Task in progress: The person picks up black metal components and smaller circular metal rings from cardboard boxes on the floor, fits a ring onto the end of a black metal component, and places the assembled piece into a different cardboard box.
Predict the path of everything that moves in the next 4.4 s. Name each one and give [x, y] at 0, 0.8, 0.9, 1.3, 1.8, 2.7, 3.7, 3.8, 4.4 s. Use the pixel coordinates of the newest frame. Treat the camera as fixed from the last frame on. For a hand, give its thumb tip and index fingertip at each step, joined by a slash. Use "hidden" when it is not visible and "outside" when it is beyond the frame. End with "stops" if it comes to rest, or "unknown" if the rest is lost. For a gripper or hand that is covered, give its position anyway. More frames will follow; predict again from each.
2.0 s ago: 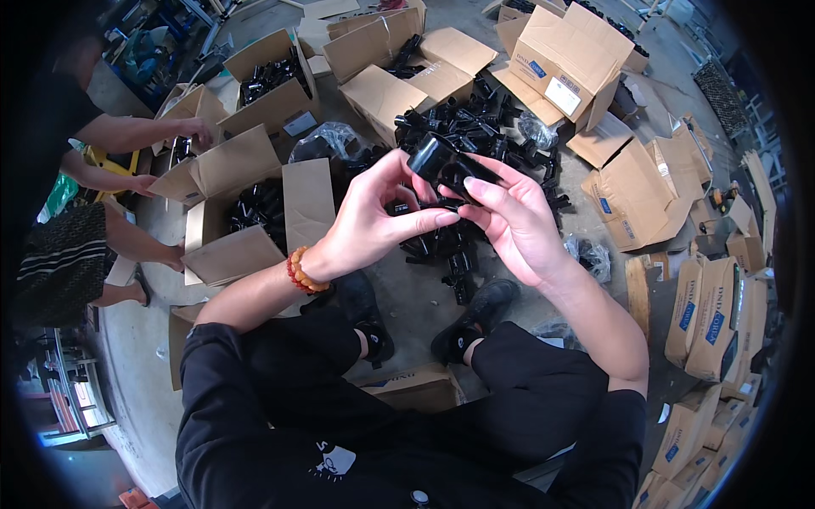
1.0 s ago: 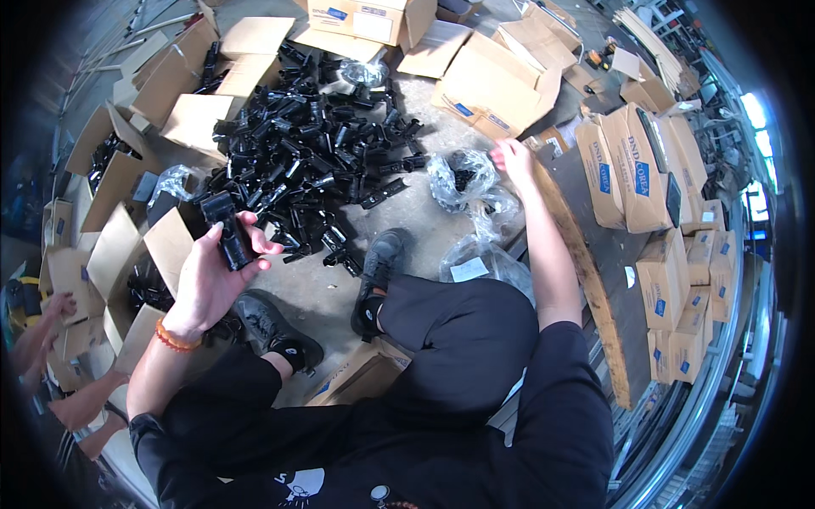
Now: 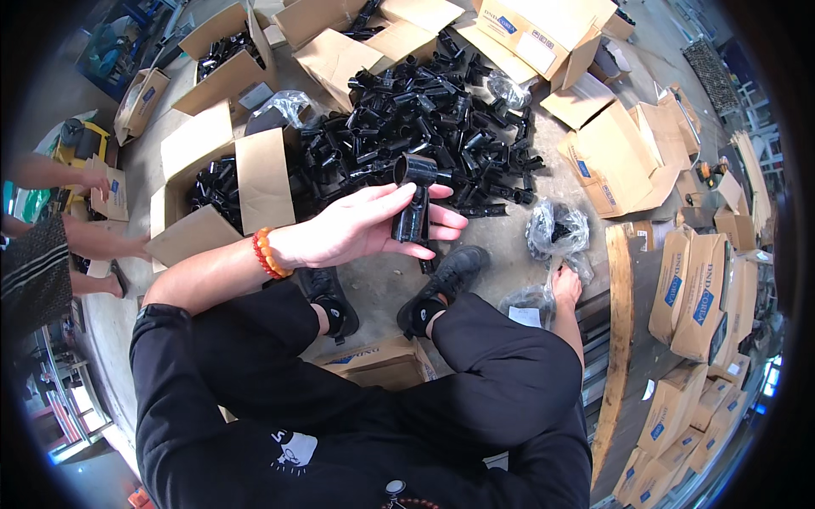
black metal pipe joint clamp: [413, 196] [406, 178] [403, 171] [376, 177] [389, 167] [389, 146] [406, 140] stops
small metal nut: hidden hidden hidden [389, 163] [405, 172] hidden hidden hidden hidden
left hand: [411, 181]/[450, 191] [400, 167]/[443, 165] [394, 162]/[439, 154] [373, 159]/[405, 187] [384, 166]/[421, 184] [377, 166]/[405, 178] [387, 166]/[399, 119] stops
right hand: [557, 271]/[562, 273] [544, 151]/[534, 135] [479, 151]/[470, 125] [406, 171]/[396, 156] [424, 179]/[413, 160] [391, 162]/[416, 163] [409, 163]/[420, 155] [411, 163]/[425, 157] [415, 165]/[432, 168]

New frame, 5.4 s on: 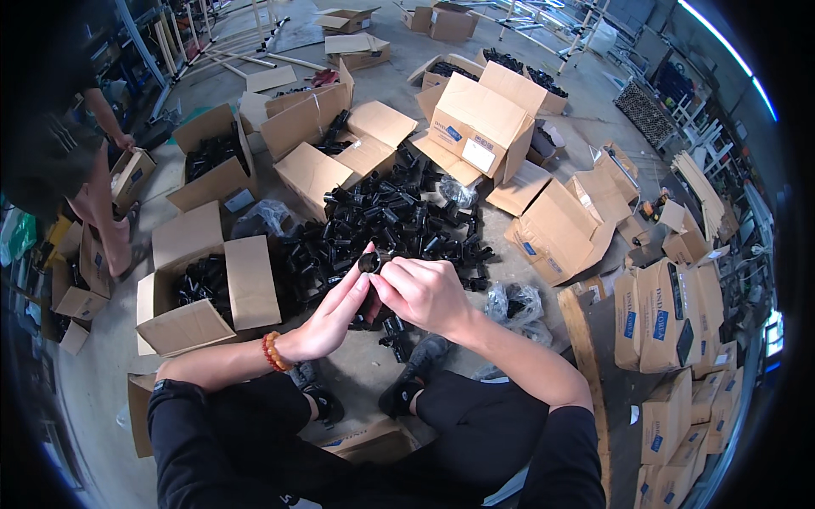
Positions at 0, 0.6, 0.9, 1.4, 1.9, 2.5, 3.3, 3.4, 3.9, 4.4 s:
black metal pipe joint clamp: [372, 266] [370, 261] [367, 265] [378, 284] [383, 286] [384, 281] [377, 270] [376, 267] stops
left hand: [363, 278]/[372, 245] [360, 275]/[375, 249] [356, 265]/[376, 245] [363, 275]/[394, 257] [378, 295]/[394, 260] [377, 292]/[389, 247] [377, 290]/[392, 253] [376, 287]/[391, 250] [375, 292]/[390, 257] [371, 287]/[386, 259]
right hand: [383, 283]/[388, 276] [377, 278]/[389, 276] [375, 305]/[382, 234] [385, 310]/[377, 235] [393, 317]/[378, 239] [393, 312]/[382, 239] [389, 313]/[386, 234] [386, 306]/[385, 233] [402, 290]/[408, 253] [402, 290]/[398, 271]

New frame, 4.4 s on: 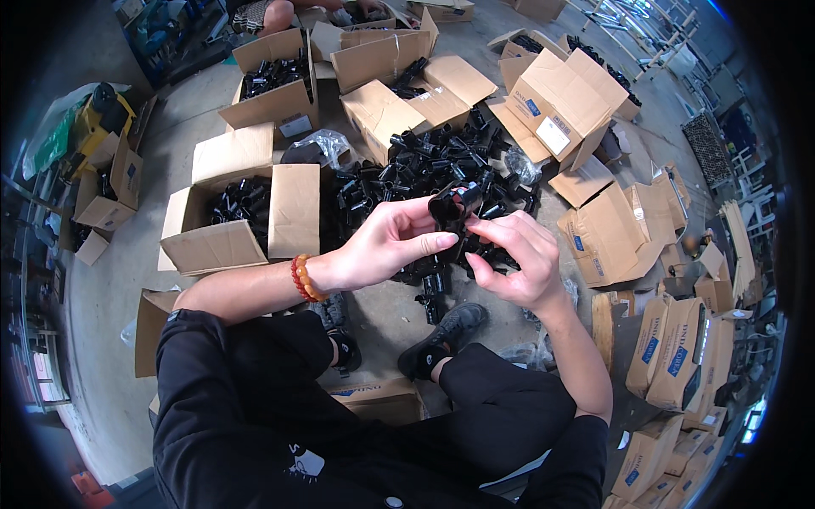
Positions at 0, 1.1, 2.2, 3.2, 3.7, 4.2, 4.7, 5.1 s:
left hand: [448, 240]/[467, 214] [451, 242]/[471, 210] [376, 177]/[375, 156] [312, 137]/[301, 161] [383, 243]/[381, 240] [312, 218]/[313, 217] [140, 332]/[143, 335] [226, 364]/[212, 355]
right hand: [476, 250]/[482, 230] [469, 233]/[478, 220] [498, 216]/[495, 236] [584, 191]/[513, 166] [595, 222]/[582, 218] [553, 308]/[551, 315] [497, 239]/[501, 241] [412, 280]/[413, 273]

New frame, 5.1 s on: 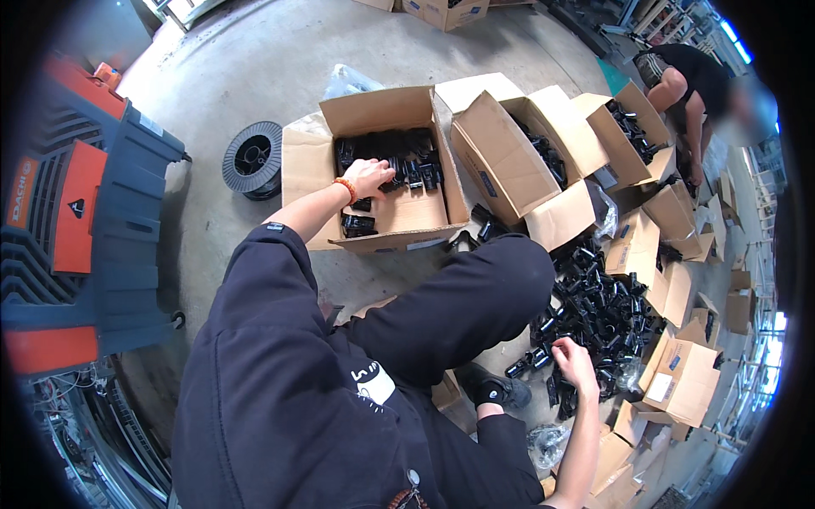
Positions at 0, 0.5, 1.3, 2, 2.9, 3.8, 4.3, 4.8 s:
black metal pipe joint clamp: hidden hidden [391, 180] [373, 161] [396, 119] [587, 381] [582, 346] [594, 362]
left hand: [382, 199]/[384, 180] [399, 191]/[402, 173] [407, 171]/[404, 167] [355, 140]/[371, 147] [407, 108]/[419, 103] [603, 391]/[582, 391] [600, 347]/[576, 355] [607, 365]/[594, 372]
right hand: [557, 351]/[559, 346] [547, 388]/[549, 384] [450, 150]/[453, 150] [378, 166]/[381, 170] [422, 121]/[422, 122] [537, 483]/[531, 479] [538, 438]/[540, 438] [530, 438]/[533, 440]

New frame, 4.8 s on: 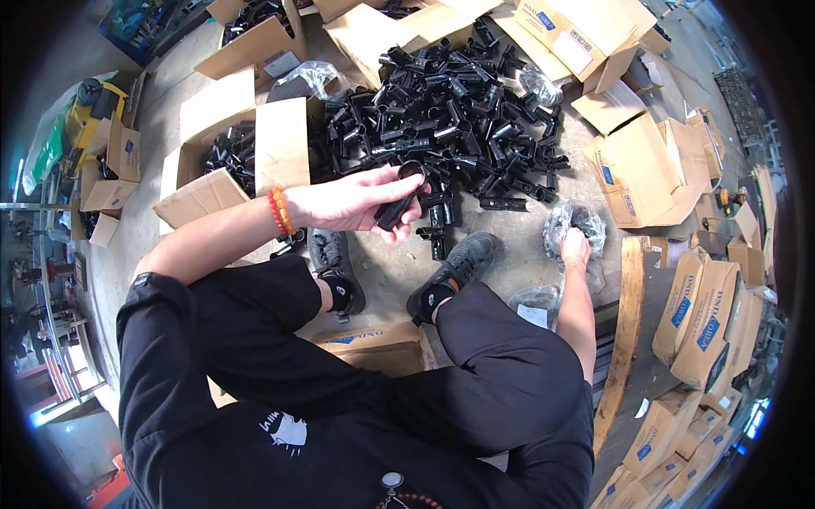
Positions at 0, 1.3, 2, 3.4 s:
black metal pipe joint clamp: [399, 197] [400, 171] [368, 165] [394, 195]
left hand: [413, 175]/[426, 194] [400, 136]/[425, 170] [380, 140]/[403, 156] [387, 159]/[438, 173]
right hand: [563, 240]/[568, 236] [573, 207]/[552, 191] [459, 141]/[448, 133] [429, 214]/[419, 190]

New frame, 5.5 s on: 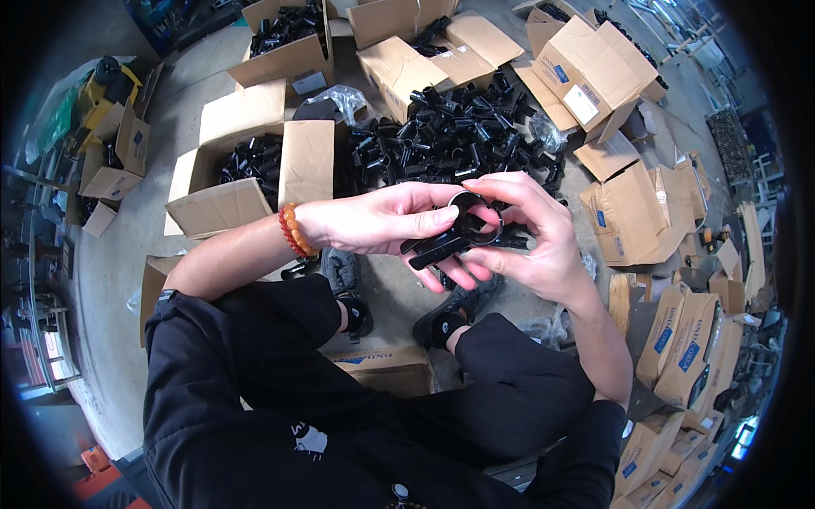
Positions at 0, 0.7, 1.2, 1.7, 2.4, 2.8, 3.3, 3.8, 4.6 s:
black metal pipe joint clamp: [452, 233] [451, 241] [479, 215] [489, 184] [411, 181] [421, 211] [447, 226] [442, 222] [448, 227]
left hand: [456, 206]/[494, 221] [460, 251]/[479, 248] [466, 241]/[491, 207] [473, 204]/[482, 174] [416, 166]/[440, 171] [431, 197]/[452, 212] [456, 205]/[470, 216] [454, 199]/[469, 210] [455, 206]/[473, 212]
right hand: [472, 251]/[474, 187] [464, 254]/[468, 197] [483, 231]/[507, 209] [488, 202]/[515, 182] [564, 153]/[550, 148] [572, 303]/[572, 306] [557, 305]/[561, 305] stops

